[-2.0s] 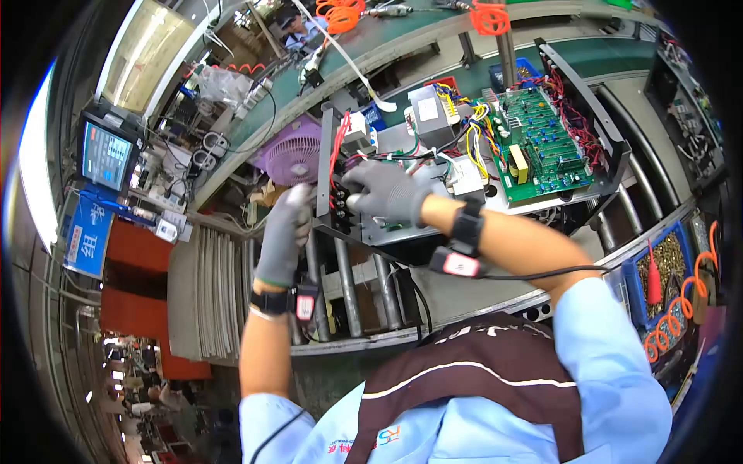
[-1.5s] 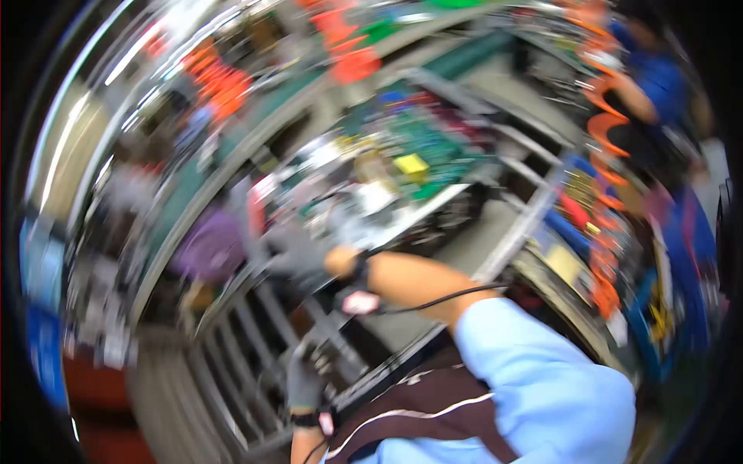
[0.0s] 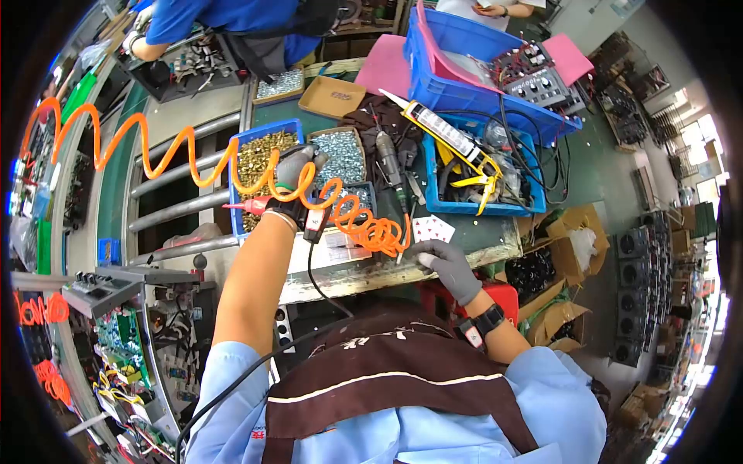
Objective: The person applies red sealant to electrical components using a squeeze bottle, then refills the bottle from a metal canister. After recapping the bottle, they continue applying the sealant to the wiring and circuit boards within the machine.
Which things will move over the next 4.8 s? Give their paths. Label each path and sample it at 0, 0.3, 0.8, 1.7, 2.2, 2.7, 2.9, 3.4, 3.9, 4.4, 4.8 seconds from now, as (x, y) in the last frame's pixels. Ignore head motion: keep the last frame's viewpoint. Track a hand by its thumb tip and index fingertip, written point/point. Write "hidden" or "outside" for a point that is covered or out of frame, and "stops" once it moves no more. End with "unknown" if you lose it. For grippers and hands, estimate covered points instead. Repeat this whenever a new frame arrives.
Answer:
red squeeze bottle: (253, 205) (253, 205) (253, 205) (263, 196) (194, 349) outside outside outside (215, 432) (363, 369) (367, 276)
left hand: (310, 149)/(315, 149) (319, 147)/(325, 143) (248, 259)/(262, 250) outside outside/(132, 463) outside outside outside (231, 441)/(213, 425) (377, 378)/(365, 375) (393, 375)/(383, 373)
right hand: (421, 259)/(414, 251) (431, 276)/(425, 268) (343, 317)/(327, 303) (269, 208)/(268, 187) (196, 354)/(191, 323) outside/(130, 459) outside/(129, 459) (126, 460)/(123, 452) (221, 422)/(220, 424) (360, 383)/(358, 372) (363, 280)/(369, 276)

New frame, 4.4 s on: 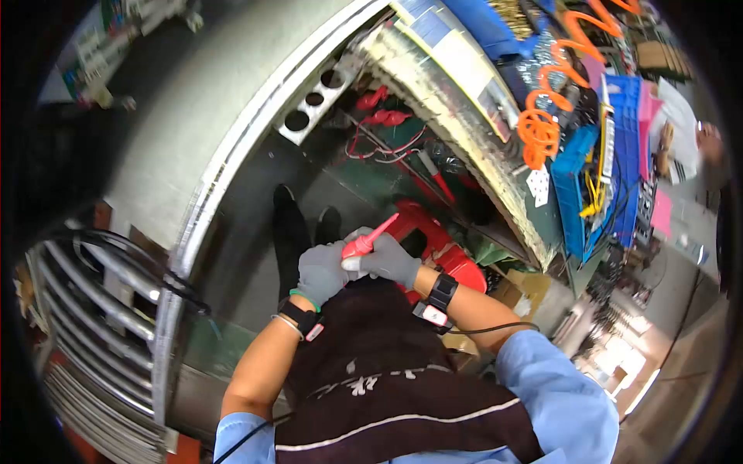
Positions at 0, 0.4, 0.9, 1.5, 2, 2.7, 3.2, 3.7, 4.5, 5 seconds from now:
red squeeze bottle: (360, 246) (410, 151) (416, 126) stops
red squeeze bottle: (396, 118) (396, 118) (396, 118) (402, 115) (402, 134) (396, 129) stops
left hand: (361, 272)/(342, 255) (335, 273)/(323, 262) (320, 284)/(318, 277) (318, 287)/(314, 281) stops
right hand: (348, 263)/(345, 246) (403, 151)/(408, 153) (405, 137)/(414, 132) (386, 120)/(403, 115) (403, 135)/(407, 136) (389, 131)/(404, 129) (373, 136)/(381, 130) (368, 118)/(379, 116) (357, 99)/(369, 97) (355, 96)/(365, 96)

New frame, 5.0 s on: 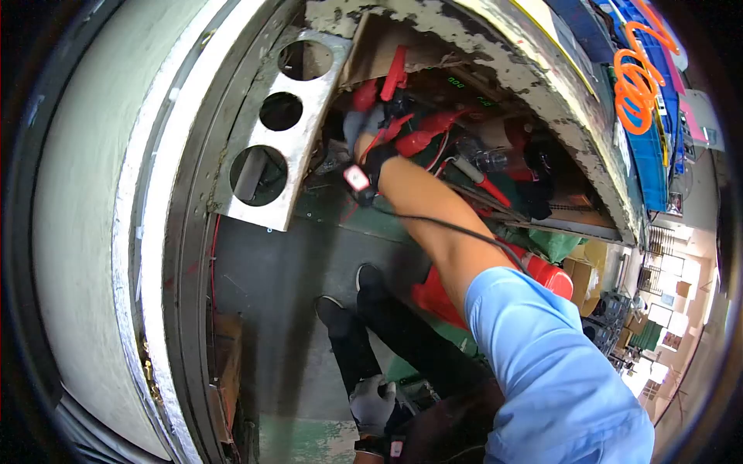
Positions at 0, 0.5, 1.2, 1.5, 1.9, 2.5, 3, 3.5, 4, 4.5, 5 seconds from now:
red squeeze bottle: (365, 96) (403, 137) (446, 178) (478, 249) outside (625, 452) hidden hidden hidden hidden hidden
red pointed nozzle cap: hidden (421, 130) (446, 140) (447, 200) hidden hidden hidden hidden hidden hidden hidden
left hand: (392, 385)/(385, 379) (393, 388)/(386, 383) (377, 391)/(374, 384) (385, 413)/(378, 399) outside (596, 448)/(609, 445) (619, 458)/(649, 442) unknown
right hand: (345, 114)/(357, 110) (385, 145)/(396, 127) (433, 192)/(451, 180) (468, 274)/(493, 248) outside/(583, 432) outside/(627, 404) unknown

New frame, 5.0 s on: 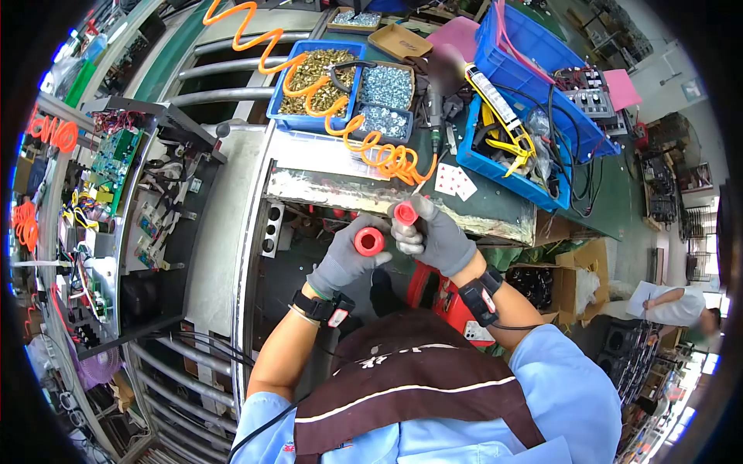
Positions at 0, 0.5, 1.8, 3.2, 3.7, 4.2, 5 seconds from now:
red squeeze bottle: (369, 241) (354, 186) stops
red pointed nozzle cap: (405, 213) (463, 204) hidden (477, 180) stops
rectangular metal canister: hidden hidden hidden (315, 352) (196, 297) (167, 278) (175, 277)
round red canister cap: hidden hidden hidden (314, 341) (201, 276) (172, 256) (186, 260)
left hand: (389, 257)/(384, 229) (368, 192)/(356, 177) (280, 238)/(257, 232) (309, 378)/(298, 344) (184, 323)/(170, 283) (180, 298)/(152, 243) (183, 296)/(159, 244)
right hand: (419, 194)/(399, 217) (468, 187)/(461, 208) (492, 213)/(489, 225) (350, 366)/(319, 310) (216, 318)/(195, 251) (157, 268)/(158, 241) (177, 248)/(175, 241)

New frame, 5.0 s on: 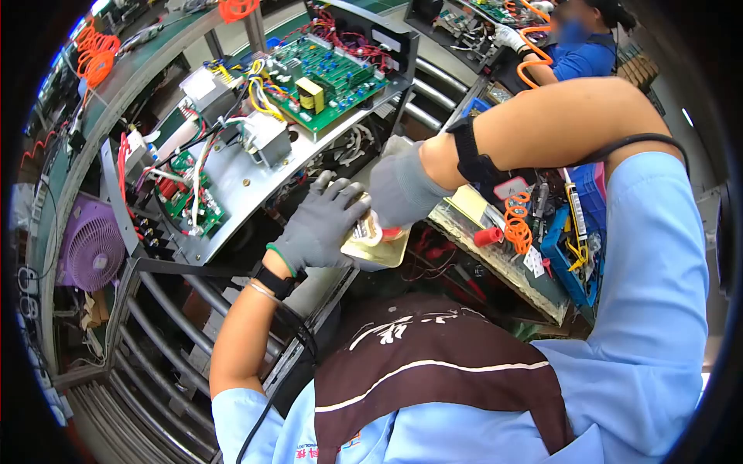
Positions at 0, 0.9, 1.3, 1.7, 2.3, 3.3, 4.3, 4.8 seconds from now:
red squeeze bottle: (488, 237) (488, 237) (488, 237) (488, 237) (488, 237) (489, 237) (441, 265) (439, 273)
rectangular metal canister: (375, 240) (382, 231) (383, 234) (372, 231) (364, 225) (402, 243) (436, 264) (442, 274)
round red canister cap: (390, 230) (427, 189) (513, 267) (521, 271) stops
left hand: (361, 261)/(370, 198) (355, 257)/(378, 195) (363, 266)/(362, 192) (351, 257)/(346, 182) (341, 258)/(323, 175) (380, 274)/(394, 229) (419, 287)/(441, 258) (429, 295)/(451, 272)
right hand: (412, 217)/(407, 209) (435, 190)/(425, 181) (516, 270)/(517, 264) (517, 289)/(515, 288) (381, 273)/(408, 204) (478, 237)/(501, 237) (443, 272)/(447, 256) (441, 282)/(444, 267)

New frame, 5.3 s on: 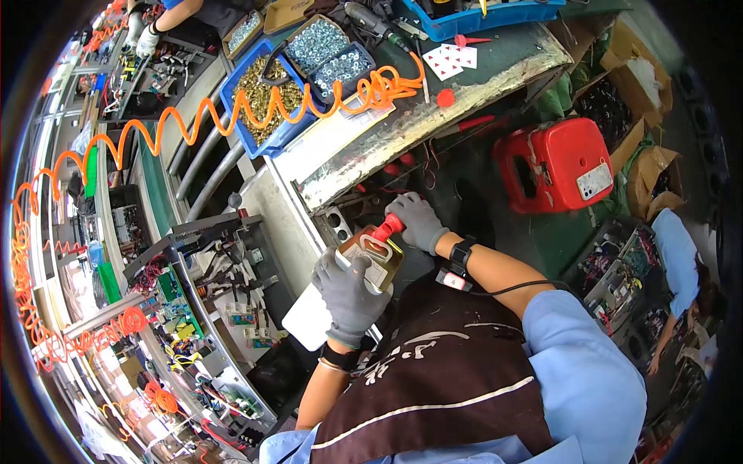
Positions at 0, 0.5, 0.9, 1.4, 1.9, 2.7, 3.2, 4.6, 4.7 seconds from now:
rectangular metal canister: (363, 266) (369, 260) (372, 258) (375, 256) (378, 253) (378, 253) (379, 252) (377, 254) hidden

